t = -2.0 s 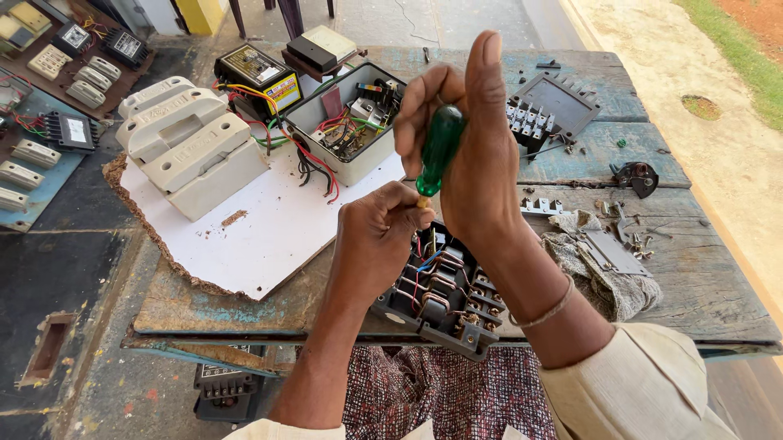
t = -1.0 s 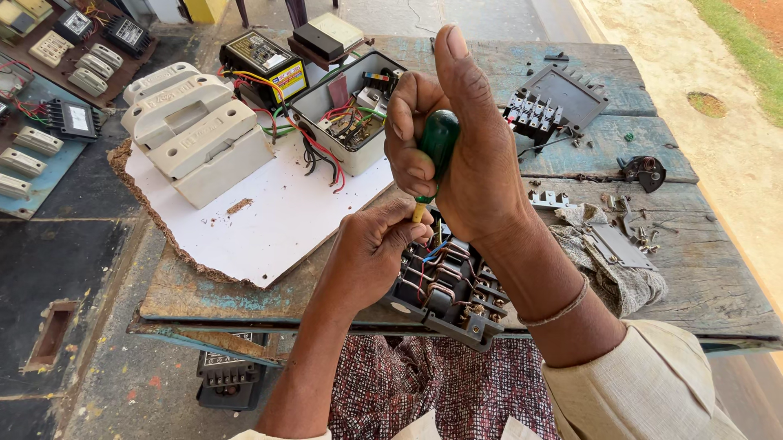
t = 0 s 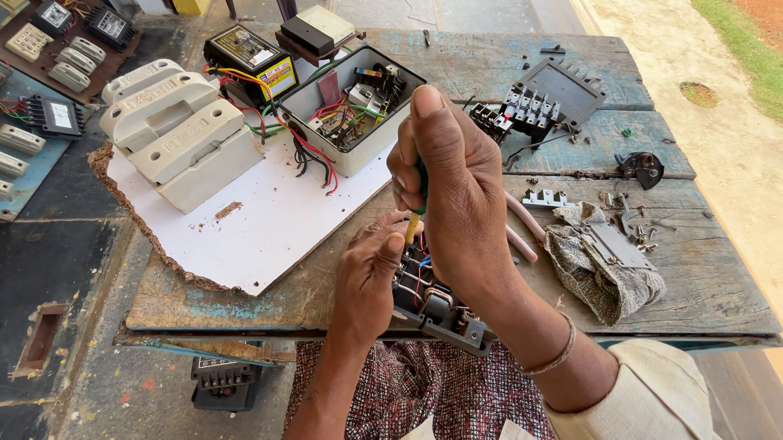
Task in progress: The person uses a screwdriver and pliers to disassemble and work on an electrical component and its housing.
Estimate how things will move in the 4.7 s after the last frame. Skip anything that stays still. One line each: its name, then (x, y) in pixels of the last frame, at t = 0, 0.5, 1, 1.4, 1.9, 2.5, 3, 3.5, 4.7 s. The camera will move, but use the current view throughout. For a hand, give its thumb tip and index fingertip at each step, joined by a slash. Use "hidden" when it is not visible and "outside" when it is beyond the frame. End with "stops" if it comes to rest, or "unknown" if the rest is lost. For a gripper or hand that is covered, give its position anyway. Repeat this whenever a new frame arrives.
green-handled screwdriver: (421, 196) (438, 189) (449, 167) (461, 152) (466, 172) (449, 162) (447, 164) (444, 161) (472, 156)
black electrical component with coils: (434, 297) (447, 290) (456, 283) (455, 281) (451, 284) (459, 267) (459, 265) (461, 273) (465, 277)
left hand: (398, 234)/(419, 222) (433, 265)/(413, 218) (434, 292)/(402, 211) (434, 293)/(413, 211) (439, 295)/(427, 226) (448, 301)/(427, 221) (426, 235)/(434, 204) (446, 220)/(440, 215) (445, 227)/(451, 214)
right hand: (439, 103)/(414, 173) (455, 95)/(433, 168) (458, 98)/(448, 177) (475, 83)/(457, 157) (497, 104)/(466, 165) (498, 85)/(487, 184) (524, 87)/(462, 185) (509, 88)/(456, 186) (504, 53)/(449, 143)

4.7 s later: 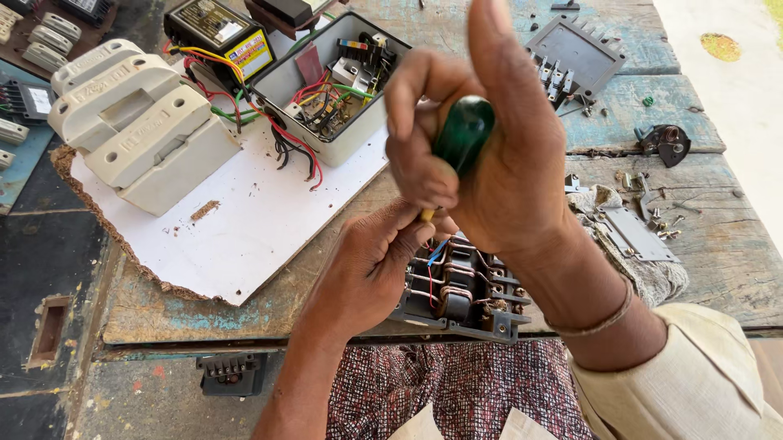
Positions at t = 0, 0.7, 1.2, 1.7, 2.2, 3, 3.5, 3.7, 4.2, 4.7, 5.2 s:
green-handled screwdriver: (454, 153) (464, 180) (463, 182) (460, 200) (500, 208) (505, 212) (505, 236) (517, 213) (504, 214) (492, 208) (499, 225)
left hand: (436, 224)/(444, 208) (443, 234)/(433, 220) (433, 241)/(421, 231) (391, 257)/(408, 235) (392, 258)/(409, 240) (413, 252)/(400, 245) (409, 247)/(389, 234) (410, 248)/(386, 230) (411, 251)/(384, 237) (408, 253)/(381, 234) (405, 252)/(378, 235)
right hand: (491, 15)/(427, 135) (546, 78)/(477, 180) (440, 134)/(492, 128) (442, 174)/(465, 117) (456, 228)/(471, 129) (475, 229)/(506, 180) (492, 245)/(498, 181) (483, 220)/(513, 177) (463, 238)/(500, 169) (452, 223)/(494, 183) (486, 227)/(502, 196)

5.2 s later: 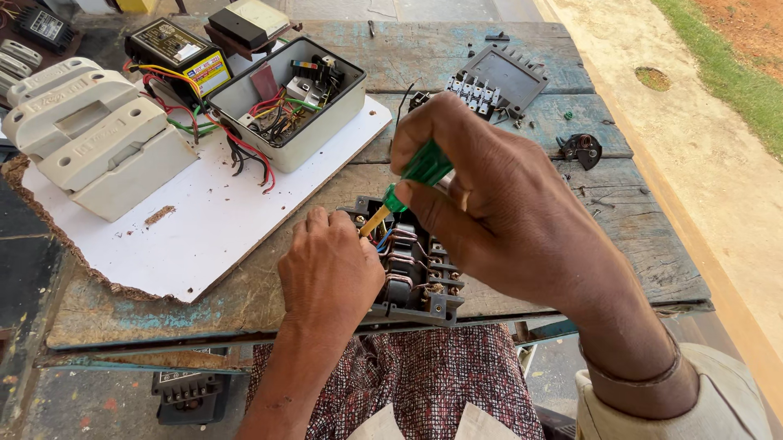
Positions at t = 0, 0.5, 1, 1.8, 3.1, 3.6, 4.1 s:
green-handled screwdriver: (410, 183) (497, 171) (485, 201) (398, 182) (443, 192) (676, 126) (770, 189)
left hand: (363, 246)/(339, 232) (371, 235)/(350, 244) (359, 229)/(347, 240) (285, 210)/(304, 229) (347, 222)/(351, 228) (487, 161)/(491, 188) (583, 196)/(595, 196)
right hand: (401, 186)/(410, 160) (524, 151)/(554, 124) (503, 186)/(528, 170) (389, 177)/(394, 140) (448, 166)/(465, 152) (737, 66)/outside outside

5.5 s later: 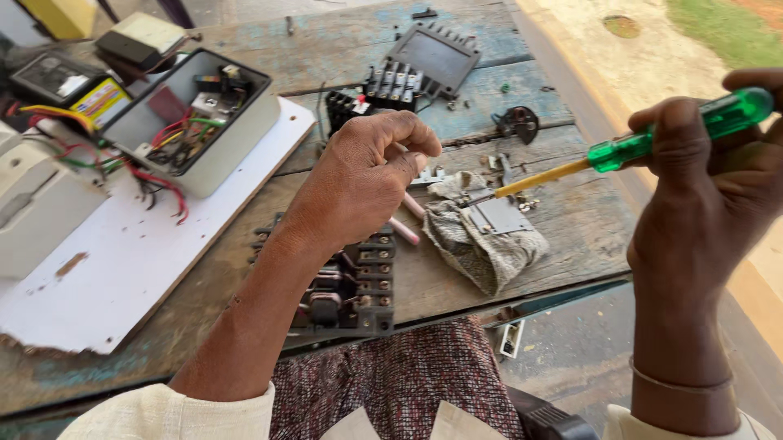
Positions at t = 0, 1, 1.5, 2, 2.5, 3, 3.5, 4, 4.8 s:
green-handled screwdriver: (617, 153) (187, 214) (79, 246) (138, 244) (145, 272) (145, 281) (143, 224) (178, 233) (147, 245)
black electrical component with coils: (328, 279) (315, 282) (297, 285) (310, 296) (288, 296) (314, 297) (296, 305) (300, 307) (303, 303)
left hand: (419, 158)/(433, 154) (261, 273)/(265, 250) (252, 285)/(239, 238) (293, 307)/(243, 239) (295, 315)/(243, 235) (291, 305)/(259, 245) (263, 285)/(241, 241) (253, 259)/(262, 248) (247, 266)/(258, 258)
right hand: (673, 126)/(717, 101) (145, 187)/(185, 126) outside/(70, 179) (104, 121)/(145, 203) (116, 128)/(143, 205) (83, 162)/(186, 231) (70, 118)/(149, 224) (113, 81)/(153, 192) (78, 115)/(151, 226)

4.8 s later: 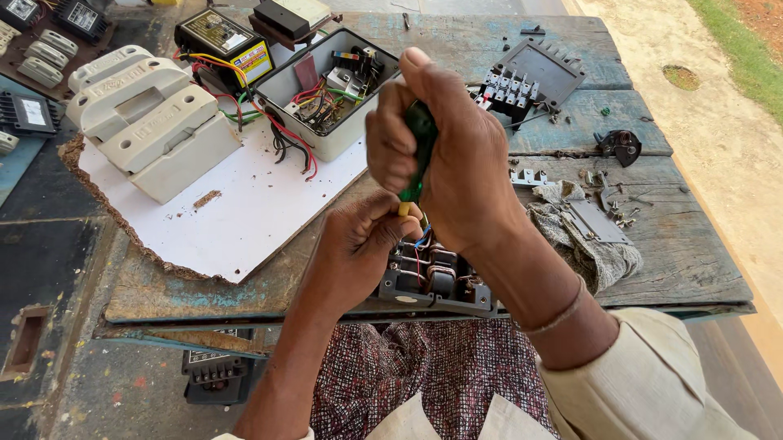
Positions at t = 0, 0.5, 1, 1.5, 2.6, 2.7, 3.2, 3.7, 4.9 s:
green-handled screwdriver: (414, 171) (413, 164) (409, 162) (411, 150) (414, 162) (417, 168) (422, 172) (409, 158) (432, 169)
left hand: (412, 219)/(417, 215) (419, 222)/(423, 225) (416, 229)/(414, 227) (413, 212)/(425, 203) (419, 221)/(419, 214) (420, 214)/(422, 207) (430, 221)/(406, 211) (418, 225)/(409, 185) (389, 252)/(393, 237)
right hand: (422, 51)/(411, 157) (431, 28)/(404, 150) (412, 25)/(392, 153) (436, 19)/(384, 132) (444, 31)/(389, 136) (472, 19)/(389, 116) (449, 70)/(410, 120) (372, 162)/(379, 155) (402, 209)/(410, 161)

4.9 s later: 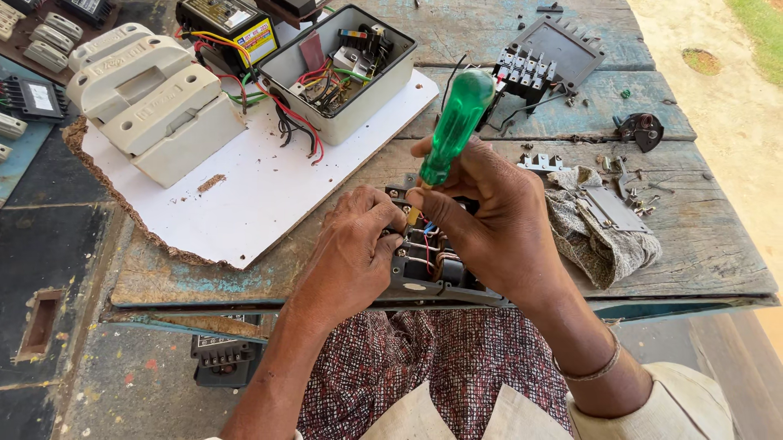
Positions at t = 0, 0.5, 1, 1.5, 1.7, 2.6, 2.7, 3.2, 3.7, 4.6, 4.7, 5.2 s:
green-handled screwdriver: (442, 156) (450, 167) (508, 182) (525, 195) (524, 194) (519, 186) (519, 194) (524, 198) (530, 205) (523, 199) (524, 199) (515, 199)
right hand: (410, 199)/(418, 149) (419, 202)/(420, 152) (470, 204)/(476, 166) (488, 204)/(501, 188) (489, 201)/(500, 188) (491, 185)/(493, 170) (492, 189)/(497, 184) (498, 195)/(500, 197) (501, 197)/(508, 197) (499, 193)/(517, 187) (501, 191)/(518, 184) (489, 192)/(511, 184)

